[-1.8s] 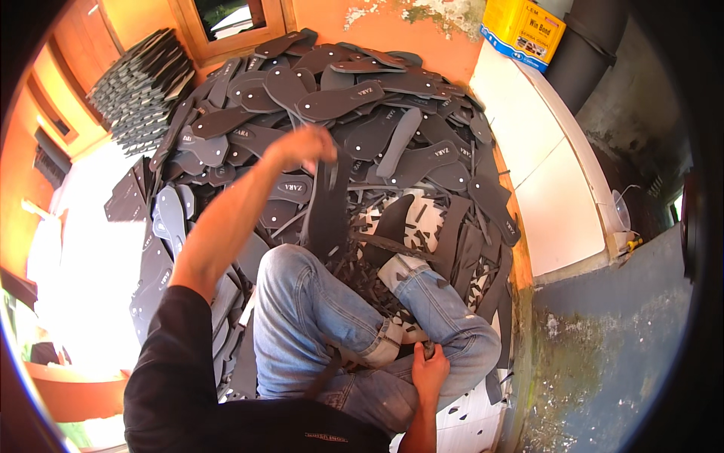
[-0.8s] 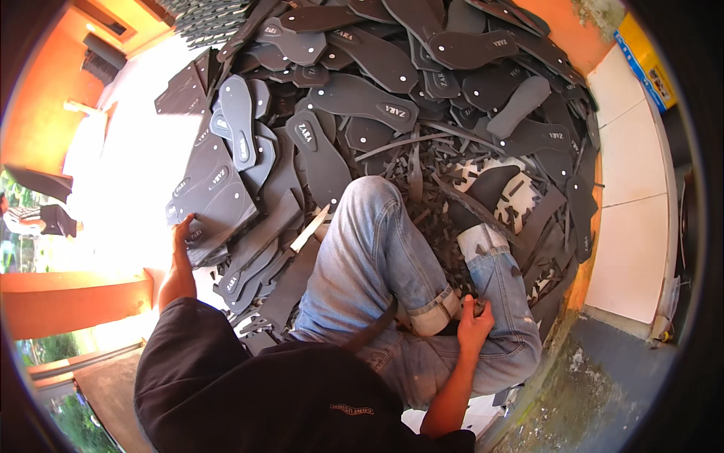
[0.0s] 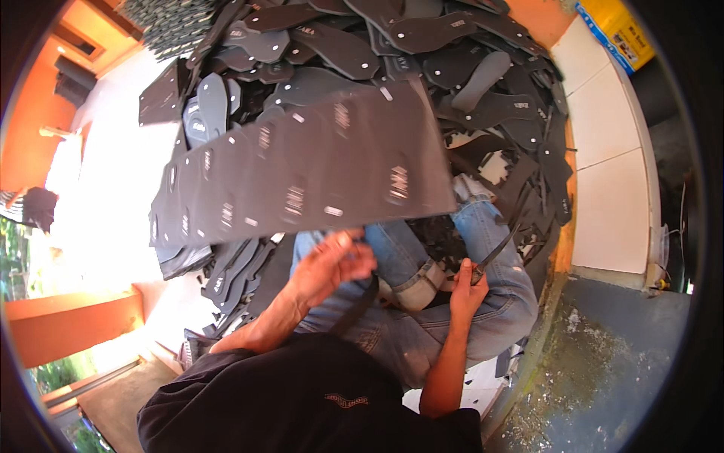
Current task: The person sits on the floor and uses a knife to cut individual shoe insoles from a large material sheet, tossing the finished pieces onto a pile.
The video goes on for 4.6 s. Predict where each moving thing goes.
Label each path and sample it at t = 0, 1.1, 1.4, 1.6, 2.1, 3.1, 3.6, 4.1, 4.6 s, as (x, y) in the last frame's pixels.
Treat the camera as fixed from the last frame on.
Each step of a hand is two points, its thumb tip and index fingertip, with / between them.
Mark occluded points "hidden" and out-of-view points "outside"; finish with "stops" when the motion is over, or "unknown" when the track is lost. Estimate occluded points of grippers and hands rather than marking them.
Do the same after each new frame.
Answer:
large black insole sheet: (303, 170) (391, 175) (418, 211) (410, 216) (422, 220) (415, 218) (412, 218) stops
dark-handled cutting knife: (493, 254) (552, 264) (520, 282) (471, 297) (422, 308) (416, 297) hidden hidden hidden
left hand: (345, 240)/(363, 241) (211, 244)/(223, 229) (317, 239)/(322, 229) (344, 251)/(354, 249) (420, 247)/(419, 258) (422, 254)/(418, 265) stops
right hand: (468, 261)/(463, 265) (521, 245)/(522, 247) (499, 286)/(480, 292) (439, 308)/(435, 311) (410, 323)/(412, 320) (405, 298)/(408, 301) (406, 266)/(408, 266) (423, 242)/(421, 242) (441, 224)/(436, 225)

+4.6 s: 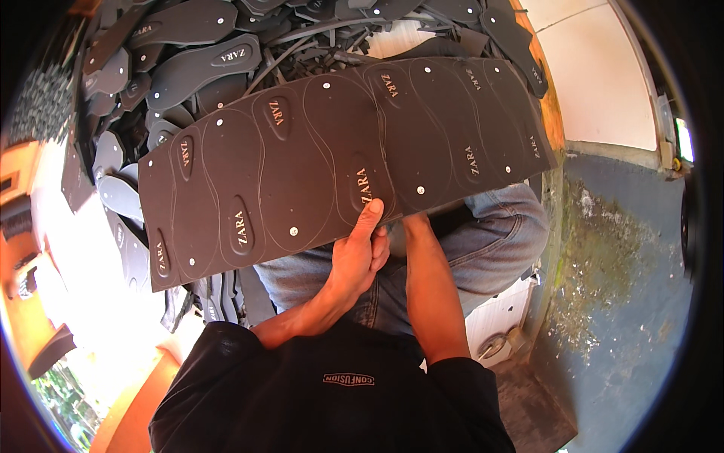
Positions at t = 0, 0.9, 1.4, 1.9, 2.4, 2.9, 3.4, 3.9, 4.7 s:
large black insole sheet: (343, 161) (93, 206) (140, 257) stops
short black sheet section: hidden (459, 125) (459, 125) (449, 161) (423, 199) (423, 200) (418, 193) (415, 191) (405, 189)
dark-handled cutting knife: hidden (365, 171) (459, 228) (443, 271) (423, 308) (423, 298) (419, 291) (415, 283) hidden
left hand: (375, 199)/(380, 220) (138, 306)/(179, 310) (297, 165)/(326, 169) (388, 200)/(393, 207) (368, 248)/(376, 253) (376, 255)/(384, 260) (374, 253)/(385, 259) (371, 254)/(382, 258) (365, 256)/(378, 262)
right hand: (390, 146)/(385, 149) (343, 219)/(341, 218) (418, 261)/(415, 258) (423, 289)/(430, 305) (411, 315)/(417, 325) (411, 307)/(414, 320) (410, 290)/(412, 300) (403, 278)/(406, 276) (402, 255)/(401, 233)

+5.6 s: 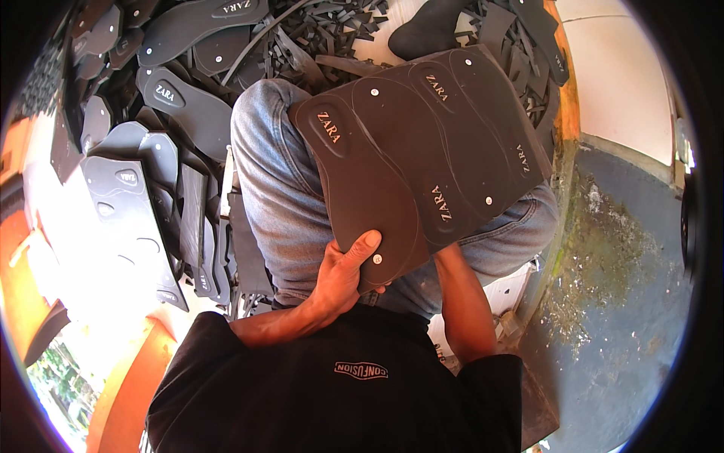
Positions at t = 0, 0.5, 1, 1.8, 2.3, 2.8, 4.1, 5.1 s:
short black sheet section: (421, 161) (420, 163) (469, 116) stops
black ZARA insole: hidden hidden (339, 199) (311, 229) (339, 253) (373, 258) (372, 203) (366, 268)
dark-handled cutting knife: hidden hidden (344, 34) (437, 239) (411, 242) (468, 139) (485, 198) (424, 232)
left hand: (372, 231)/(383, 239) (371, 230)/(387, 243) (335, 267)/(346, 267) (295, 144)/(303, 143) (350, 180)/(354, 187) (377, 175)/(387, 191) (407, 255)/(408, 247) (393, 197)/(395, 198)
right hand: (418, 192)/(415, 174) (408, 170)/(399, 161) (336, 51)/(302, 70) (409, 251)/(417, 264) (399, 236)/(414, 254) (437, 178)/(430, 191) (445, 219)/(440, 234) (410, 230)/(420, 243)

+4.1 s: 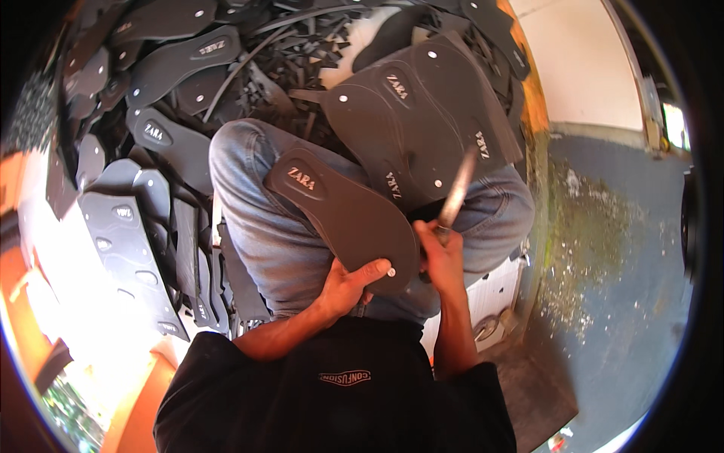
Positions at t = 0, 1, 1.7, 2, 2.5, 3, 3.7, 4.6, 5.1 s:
black ZARA insole: (345, 217) (345, 276) (343, 145) (358, 185) (336, 202) (332, 118) hidden outside outside
dark-handled cutting knife: (455, 198) (400, 239) (474, 175) (452, 240) (420, 251) (432, 205) (420, 188) (371, 176) (344, 192)
long shiny knife: hidden hidden hidden hidden hidden hidden (216, 217) (197, 199) (216, 214)
left hand: (385, 262)/(387, 255) (360, 207)/(365, 209) (397, 192)/(400, 190) (401, 206)/(404, 210) (381, 238)/(383, 235) (373, 205)/(369, 171) (214, 243)/(207, 236) (220, 228)/(220, 220) (240, 242)/(232, 230)
right hand: (419, 224)/(417, 239) (386, 239)/(398, 250) (419, 199)/(421, 210) (434, 249)/(443, 269) (414, 265)/(421, 275) (413, 228)/(418, 239) (401, 213)/(407, 222) (371, 211)/(374, 203) (349, 225)/(354, 216)

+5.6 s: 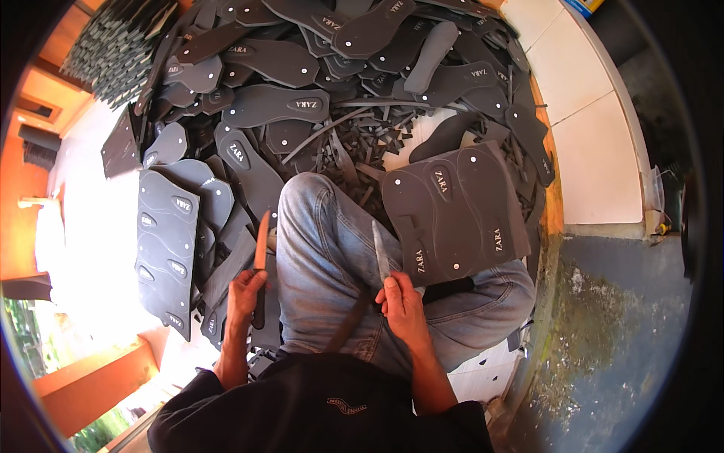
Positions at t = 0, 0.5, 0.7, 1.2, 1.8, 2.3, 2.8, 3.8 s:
short black sheet section: (455, 213) (455, 213) (455, 213) (455, 213) (455, 213) (455, 213) (457, 210) (426, 232)
dark-handled cutting knife: (382, 256) (409, 241) (418, 249) (416, 246) (395, 232) (452, 240) (497, 317) (448, 326)
long shiny knife: (261, 247) (346, 216) (344, 229) (341, 228) (381, 230) (249, 232) (276, 240) (276, 240)
left hand: (265, 275)/(261, 271) (312, 242)/(317, 255) (334, 237)/(330, 223) (329, 238)/(324, 227) (346, 250)/(344, 253) (234, 255)/(228, 253) (409, 260)/(407, 259) (396, 259)/(400, 256)
right hand: (390, 280)/(385, 282) (406, 266)/(407, 275) (422, 266)/(412, 282) (419, 262)/(410, 278) (403, 255)/(400, 262) (451, 263)/(442, 270) (468, 319)/(472, 315) (428, 339)/(432, 334)

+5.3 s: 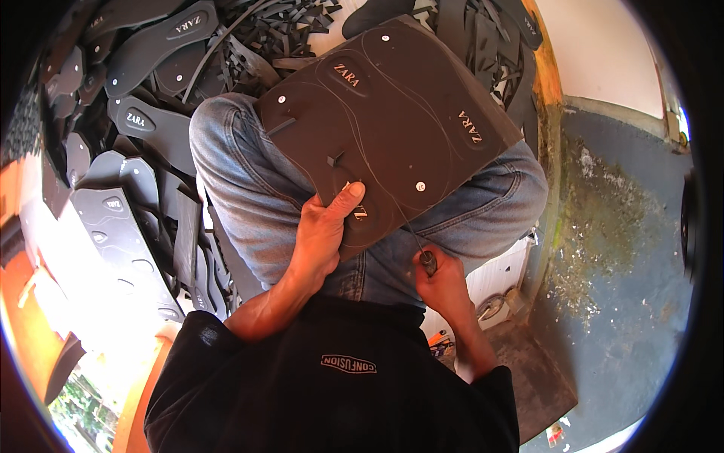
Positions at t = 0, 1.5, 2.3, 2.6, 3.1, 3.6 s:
left hand: (357, 182)/(364, 181) (366, 183)/(369, 196) (368, 182)/(372, 200) (360, 182)/(368, 201) (352, 187)/(363, 204) (350, 190)/(361, 204)
right hand: (421, 263)/(420, 258) (380, 221)/(384, 208) (357, 195)/(369, 174) (359, 190)/(372, 167) (360, 165)/(371, 143) (355, 144)/(366, 125)

